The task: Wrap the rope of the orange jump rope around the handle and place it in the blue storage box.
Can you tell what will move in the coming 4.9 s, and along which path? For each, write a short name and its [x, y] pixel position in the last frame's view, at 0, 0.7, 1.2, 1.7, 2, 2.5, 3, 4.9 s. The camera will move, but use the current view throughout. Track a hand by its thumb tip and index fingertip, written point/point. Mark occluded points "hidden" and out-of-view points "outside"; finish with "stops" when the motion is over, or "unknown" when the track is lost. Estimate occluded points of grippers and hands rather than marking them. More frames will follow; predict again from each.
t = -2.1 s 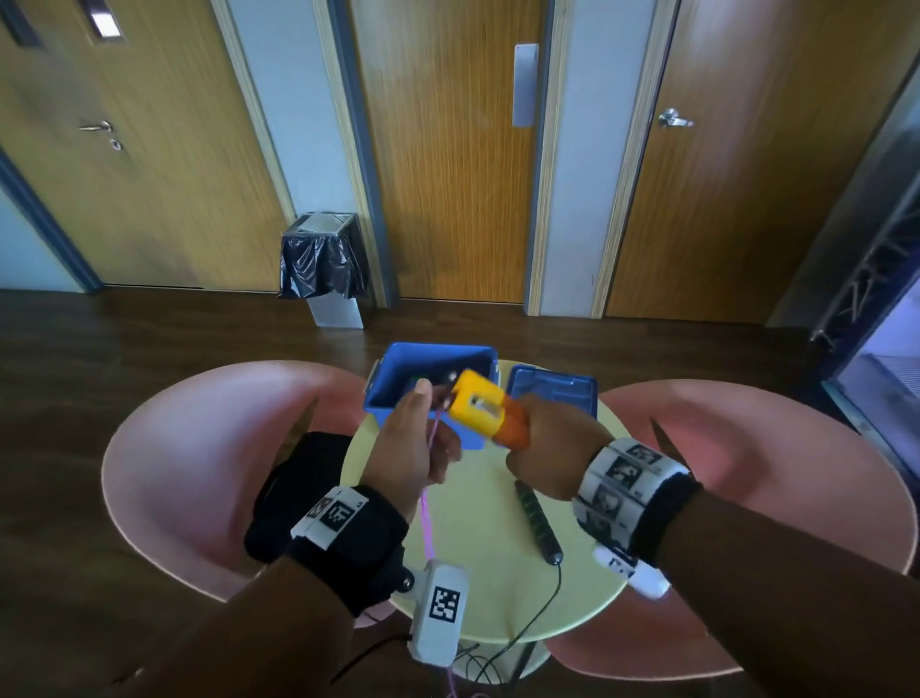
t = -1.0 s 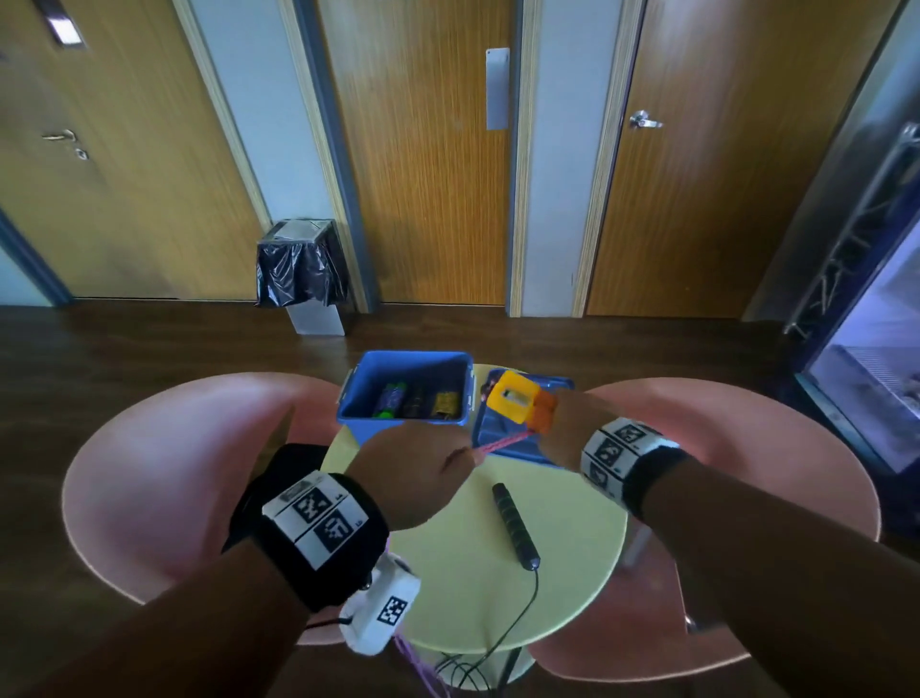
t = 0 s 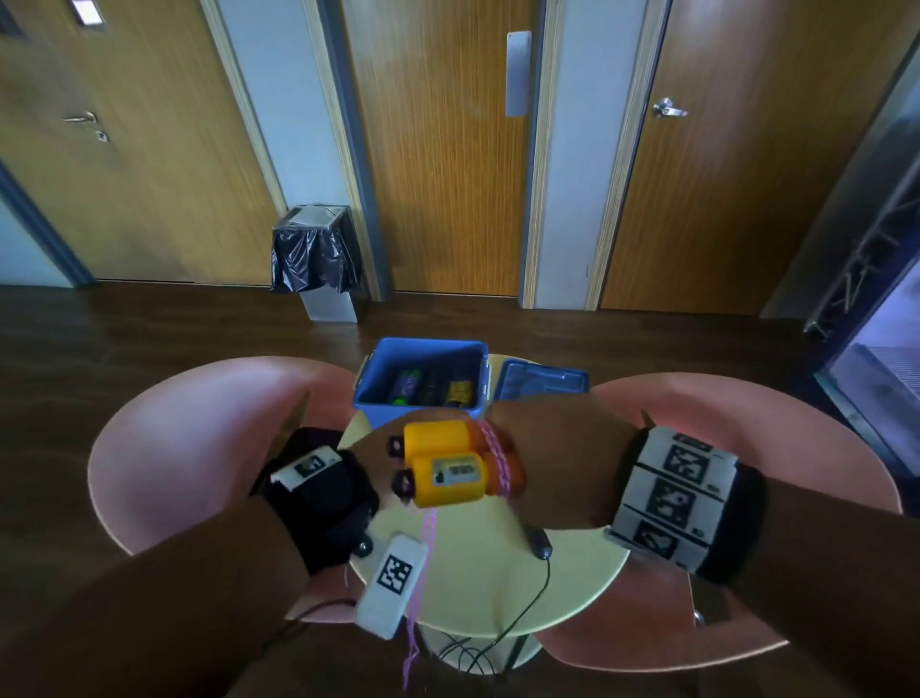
orange jump rope with pink cord: [482, 459] [471, 396] [475, 397] [458, 430] [466, 404] [474, 374] [482, 372] [493, 428]
left hand: [469, 468]/[470, 439] [428, 390]/[465, 406] [478, 402]/[494, 411] [463, 404]/[465, 430] [471, 394]/[467, 421] [474, 414]/[480, 436] [471, 410]/[486, 425] [491, 422]/[491, 398]
right hand: [494, 485]/[493, 454] [479, 429]/[494, 398] [463, 423]/[492, 409] [479, 487]/[483, 435] [490, 448]/[495, 410] [470, 420]/[485, 378] [485, 426]/[490, 392] [512, 473]/[504, 380]

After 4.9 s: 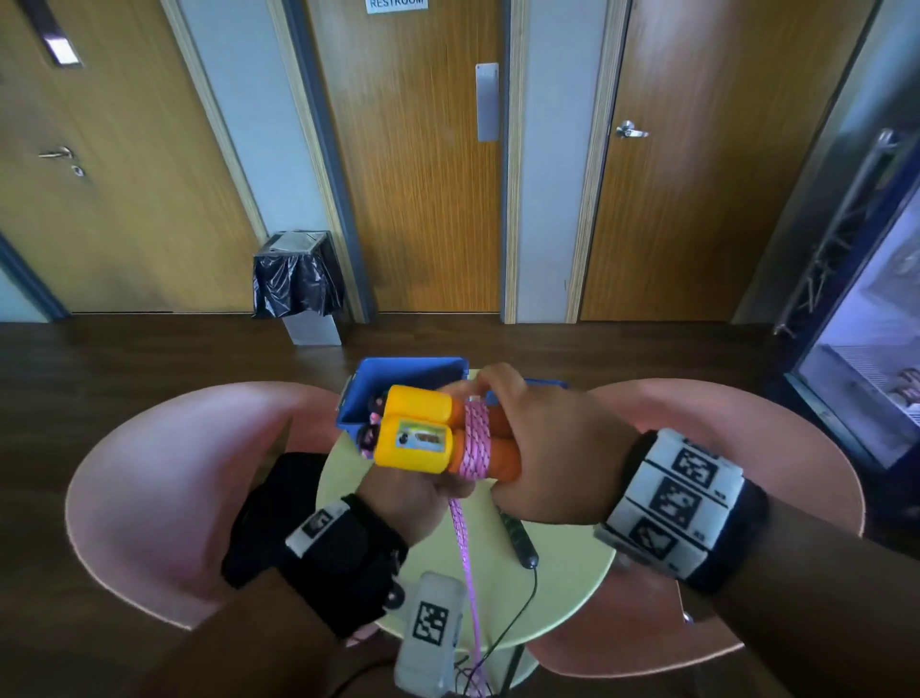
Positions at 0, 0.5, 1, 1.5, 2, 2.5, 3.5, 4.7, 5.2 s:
orange jump rope with pink cord: [467, 436] [456, 411] [442, 421] [488, 411] [479, 516] [506, 507] [467, 447] [478, 429] [479, 517]
left hand: [465, 432]/[466, 409] [478, 450]/[466, 478] [480, 460]/[460, 499] [475, 480]/[481, 508] [462, 445]/[459, 448] [486, 450]/[505, 451] [456, 381]/[442, 410] [470, 440]/[463, 446] [468, 454]/[466, 462]
right hand: [484, 477]/[474, 390] [460, 445]/[473, 381] [471, 477]/[478, 431] [531, 448]/[525, 407] [547, 519]/[520, 489] [572, 509]/[534, 474] [524, 466]/[492, 421] [520, 456]/[507, 431] [546, 506]/[516, 480]

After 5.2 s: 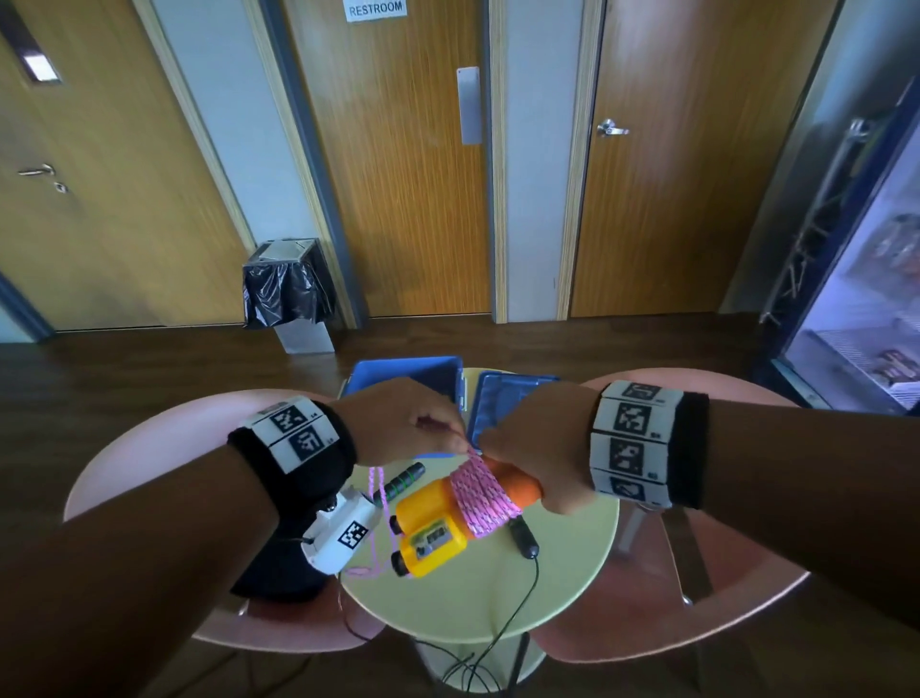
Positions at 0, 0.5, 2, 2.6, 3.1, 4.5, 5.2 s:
orange jump rope with pink cord: [477, 504] [449, 396] [429, 378] [417, 389] [484, 355] [452, 399] [399, 380]
left hand: [465, 443]/[463, 451] [488, 402]/[477, 394] [418, 415]/[431, 459] [410, 418]/[407, 456] [455, 436]/[469, 459] [466, 433]/[472, 435] [424, 403]/[406, 434]
right hand: [541, 489]/[512, 466] [502, 439]/[487, 394] [417, 443]/[448, 437] [431, 457]/[449, 438] [503, 404]/[515, 389] [491, 446]/[460, 350] [434, 419]/[441, 363]

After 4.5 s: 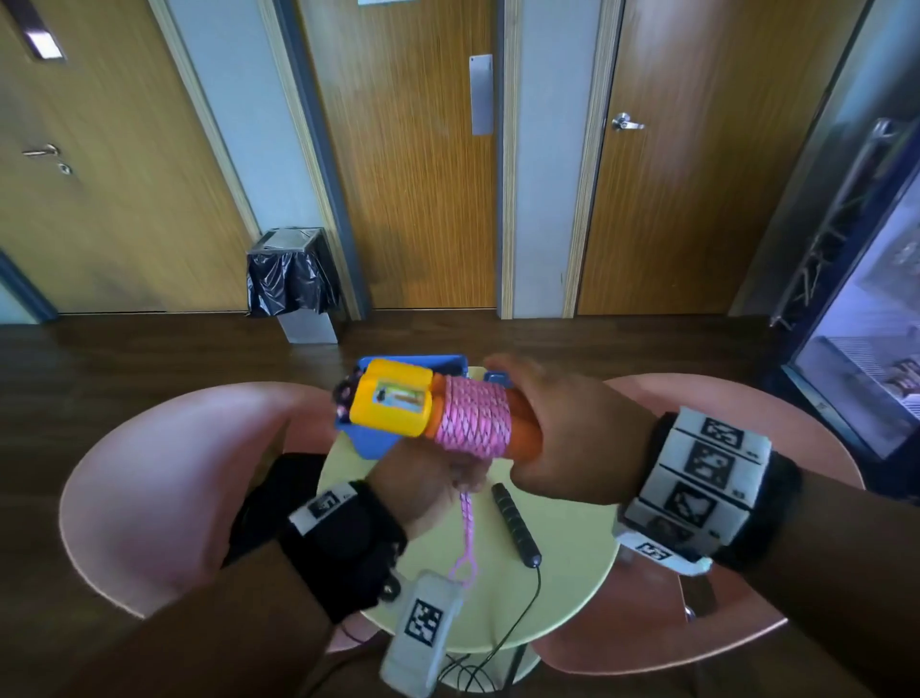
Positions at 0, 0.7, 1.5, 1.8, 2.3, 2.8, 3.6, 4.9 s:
orange jump rope with pink cord: [460, 413] [404, 387] [342, 333] [338, 389] [298, 446] [287, 367] [318, 323] [332, 399]
left hand: [475, 450]/[481, 452] [430, 413]/[410, 445] [312, 395]/[316, 414] [312, 400]/[301, 409] [307, 388]/[319, 406] [316, 373]/[315, 393] [291, 394]/[286, 420] [316, 353]/[290, 379]
right hand: [501, 465]/[471, 360] [439, 429]/[449, 370] [373, 339]/[376, 365] [352, 404]/[376, 400] [310, 410]/[338, 424] [284, 340]/[303, 360] [344, 332]/[363, 339] [331, 374]/[334, 383]

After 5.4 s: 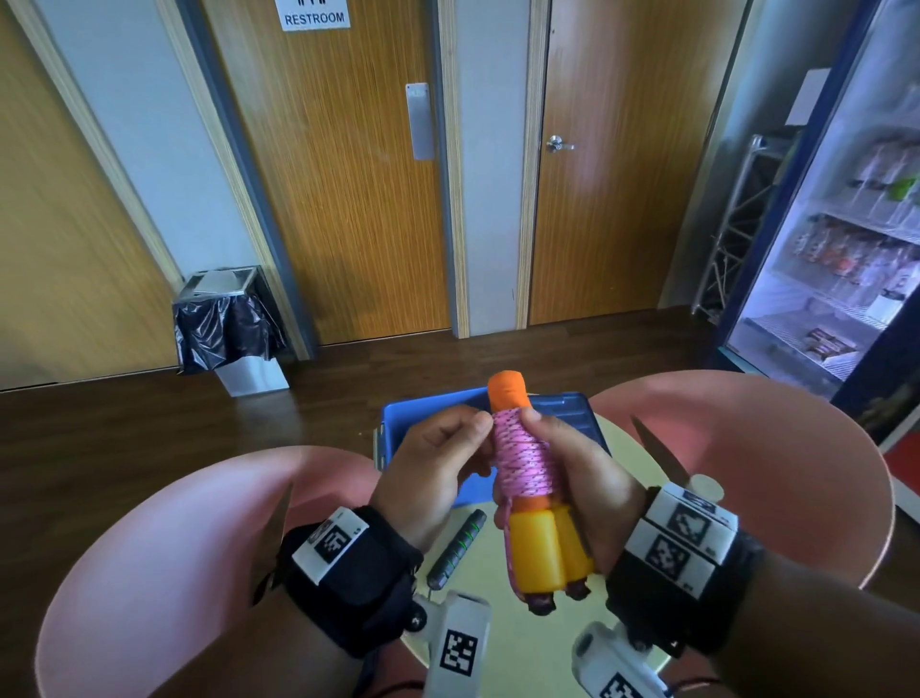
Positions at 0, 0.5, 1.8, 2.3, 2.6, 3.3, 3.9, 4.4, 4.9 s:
orange jump rope with pink cord: [529, 478] [603, 402] [515, 390] [456, 386] [449, 375] [450, 406] [464, 435] [457, 425] [546, 413]
left hand: [497, 417]/[492, 449] [577, 365]/[573, 399] [484, 369]/[499, 362] [436, 394]/[457, 378] [449, 400]/[464, 373] [458, 427]/[463, 420] [422, 418]/[417, 404] [427, 412]/[429, 402] [533, 368]/[505, 342]
right hand: [516, 410]/[488, 454] [589, 418]/[566, 433] [492, 403]/[510, 403] [442, 398]/[471, 378] [456, 399]/[476, 369] [460, 428]/[476, 403] [447, 441]/[454, 446] [447, 438]/[461, 433] [521, 430]/[519, 439]

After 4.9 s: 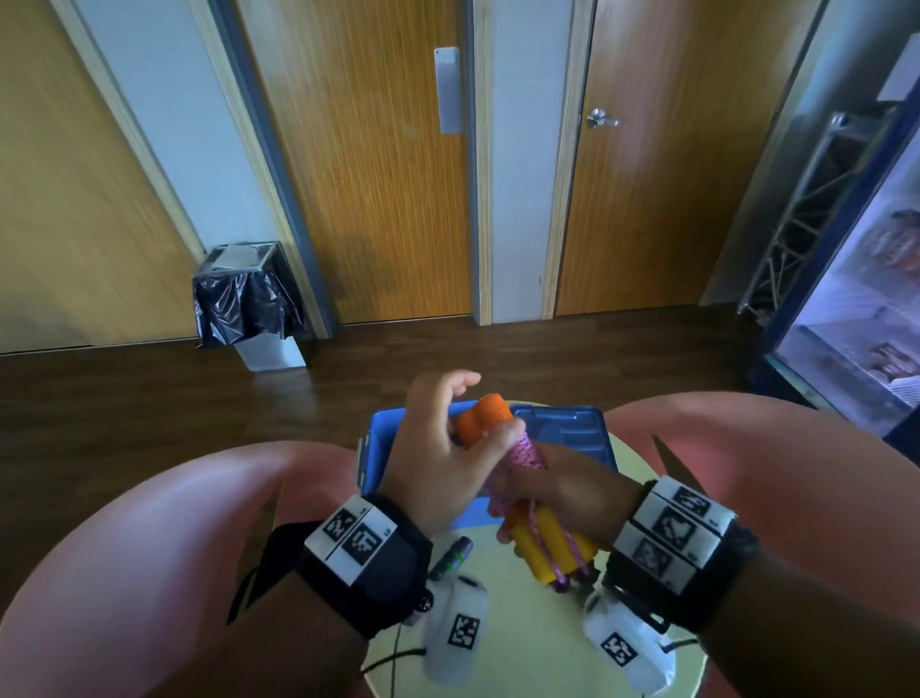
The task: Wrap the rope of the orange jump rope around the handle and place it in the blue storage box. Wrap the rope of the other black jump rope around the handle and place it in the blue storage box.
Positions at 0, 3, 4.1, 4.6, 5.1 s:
orange jump rope with pink cord: [526, 475] [428, 473] [432, 480] stops
black jump rope: [451, 560] [451, 560] [442, 582] [448, 592] [520, 479]
right hand: [495, 491]/[494, 497] [402, 505]/[424, 485] [439, 573]/[466, 576] [446, 575]/[461, 595] [511, 480]/[515, 487]

